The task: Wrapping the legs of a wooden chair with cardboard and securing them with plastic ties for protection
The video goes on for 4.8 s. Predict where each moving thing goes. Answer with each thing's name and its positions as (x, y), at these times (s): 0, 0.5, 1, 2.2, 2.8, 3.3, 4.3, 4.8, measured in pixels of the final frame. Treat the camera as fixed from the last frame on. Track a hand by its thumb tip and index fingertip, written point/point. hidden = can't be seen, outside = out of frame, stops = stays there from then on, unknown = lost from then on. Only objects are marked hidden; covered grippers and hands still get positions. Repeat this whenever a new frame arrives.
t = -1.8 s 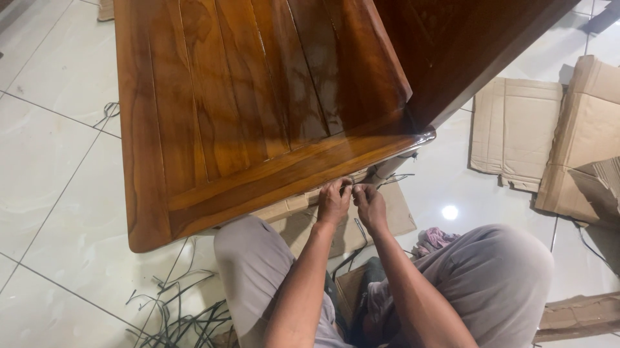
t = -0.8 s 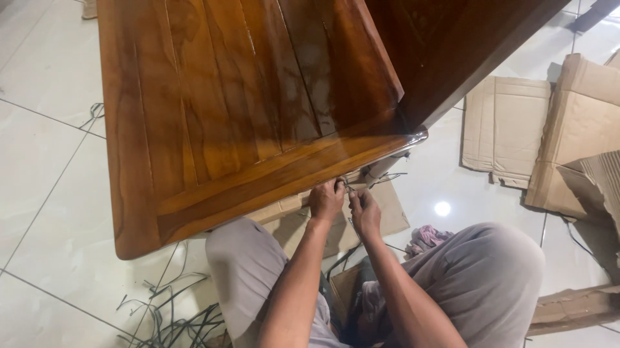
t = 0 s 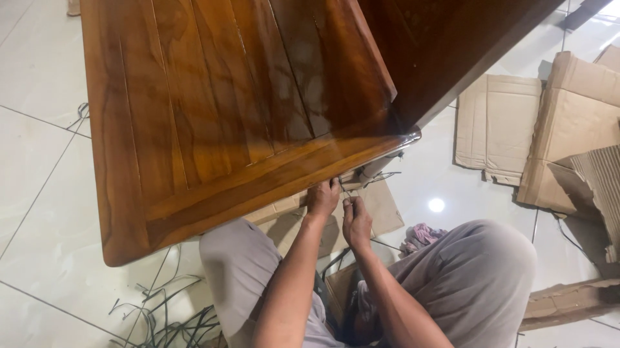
black plastic tie: (340, 256) (340, 256) (348, 257) (337, 250) (315, 256) (297, 262) (206, 323) outside
left hand: (335, 180)/(333, 183) (329, 196)/(330, 180) (315, 205)/(315, 190) (323, 213)/(324, 206) (316, 215)/(317, 217) (287, 221)/(289, 223) (230, 304)/(226, 297) (243, 333)/(237, 323)
right hand: (348, 202)/(345, 203) (352, 220)/(352, 223) (356, 226)/(355, 229) (350, 231)/(344, 226) (329, 241)/(326, 238) (322, 246)/(322, 250) (254, 287)/(257, 300) (234, 301)/(239, 307)

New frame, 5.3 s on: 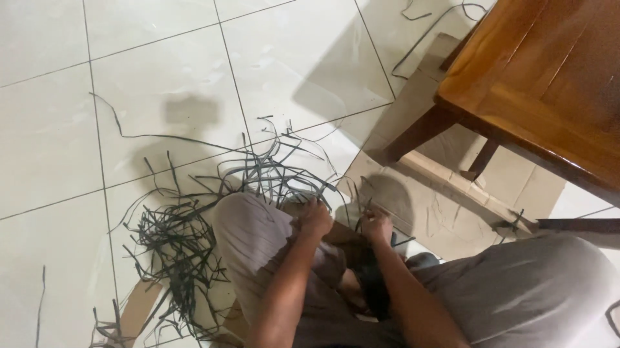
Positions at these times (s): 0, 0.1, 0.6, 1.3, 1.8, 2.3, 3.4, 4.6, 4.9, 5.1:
black plastic tie: (353, 191) (345, 200) (323, 214) hidden hidden hidden hidden hidden hidden hidden
black plastic tie: hidden hidden hidden (285, 156) (285, 153) (303, 165) (379, 204) (457, 207) (444, 223) (452, 218)
left hand: (330, 217)/(319, 206) (318, 219)/(309, 211) (296, 217)/(289, 221) (293, 185)/(291, 192) (291, 174)/(282, 161) (300, 168)/(302, 166) (384, 209)/(379, 206) (465, 188)/(475, 181) (466, 186)/(479, 175) (468, 186)/(479, 176)
right hand: (363, 214)/(366, 214) (356, 219)/(357, 219) (315, 247)/(320, 237) (344, 232)/(343, 222) (343, 235)/(343, 226) (348, 229)/(346, 223) (381, 201)/(384, 199) (456, 221)/(452, 225) (452, 238)/(443, 239) (455, 230)/(450, 234)

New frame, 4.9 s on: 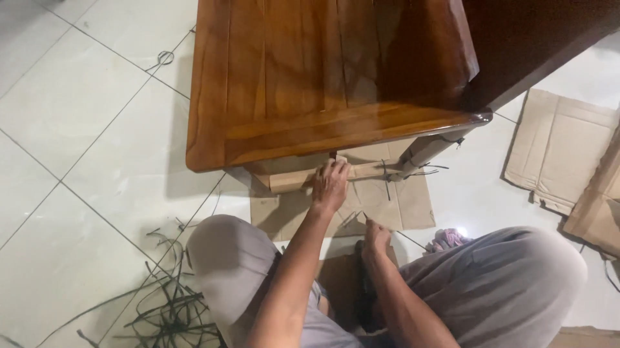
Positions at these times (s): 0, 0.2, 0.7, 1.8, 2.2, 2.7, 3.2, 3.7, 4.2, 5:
black plastic tie: (359, 214) (362, 206) (352, 183) (345, 197) (346, 190) (351, 184) (348, 181) stops
left hand: (346, 182)/(348, 168) (349, 180)/(350, 168) (344, 182)/(346, 172) (349, 175)/(347, 170) (354, 172)/(345, 178) (352, 178)/(351, 177) (350, 186)/(348, 185) (349, 188)/(348, 187) (352, 190)/(348, 185) (347, 181)/(349, 182)
right hand: (373, 223)/(368, 227) (370, 215)/(368, 222) (356, 181)/(358, 181) (353, 170)/(348, 179) (348, 175)/(346, 184) (353, 190)/(350, 189) (352, 199)/(347, 193) (363, 190)/(355, 192) (350, 176)/(352, 179) (355, 177)/(352, 177)

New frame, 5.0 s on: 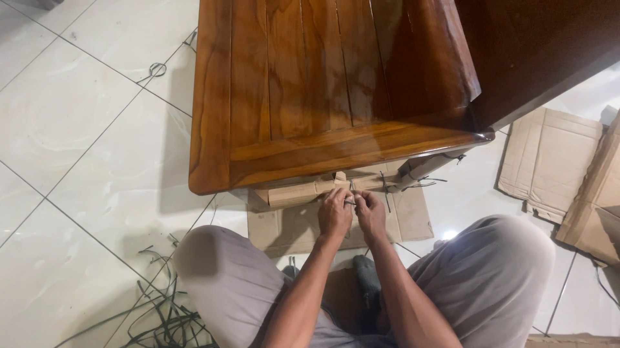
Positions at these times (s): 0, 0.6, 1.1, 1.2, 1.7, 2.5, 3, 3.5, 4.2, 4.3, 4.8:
left hand: (350, 199)/(352, 200) (354, 193)/(353, 193) (346, 196)/(350, 195) (346, 196)/(348, 195) (350, 196)/(353, 195) (347, 198)/(350, 194) (344, 186)/(342, 187) (343, 185)/(343, 188) (346, 182)/(347, 186) (351, 186)/(348, 184) (349, 189)/(349, 188)
right hand: (357, 195)/(355, 195) (353, 195)/(352, 196) (354, 198)/(352, 202) (355, 198)/(353, 199) (357, 196)/(355, 195) (354, 197)/(352, 198) (353, 201)/(353, 205) (355, 205)/(354, 208) stops

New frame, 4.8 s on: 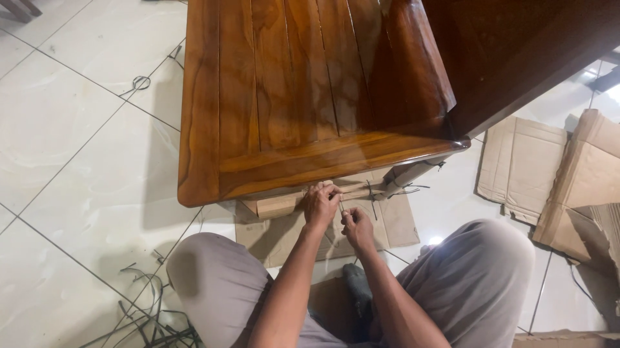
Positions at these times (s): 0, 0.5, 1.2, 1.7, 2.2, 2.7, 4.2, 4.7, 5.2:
right hand: (345, 213)/(342, 216) (345, 213)/(342, 217) (346, 212)/(344, 215) (352, 209)/(349, 201) (345, 204)/(346, 201) (348, 200)/(349, 201) (348, 194)/(350, 196) (346, 197)/(346, 195) (347, 203)/(345, 200)

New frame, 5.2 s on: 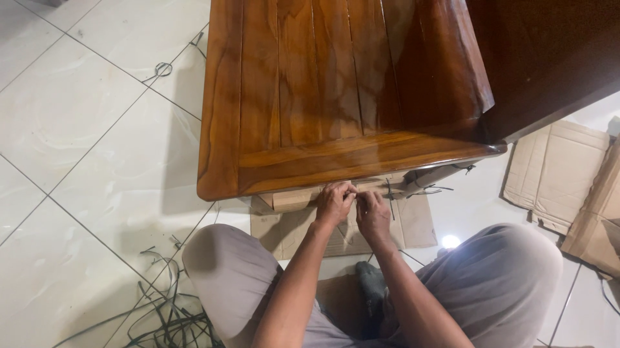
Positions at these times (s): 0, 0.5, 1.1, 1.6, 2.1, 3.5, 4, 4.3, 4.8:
left hand: (356, 195)/(357, 192) (354, 196)/(356, 193) (353, 195)/(354, 193) (352, 191)/(352, 190) (351, 187)/(353, 185) (356, 189)/(352, 190) (336, 204)/(328, 191) (312, 204)/(308, 189) (306, 199)/(304, 191)
right hand: (359, 201)/(358, 198) (361, 197)/(359, 198) (358, 197)/(358, 201) (357, 203)/(360, 206) (356, 206)/(356, 208) (362, 216)/(357, 213) (359, 221)/(356, 219) (342, 227)/(339, 224) (333, 236)/(331, 235)

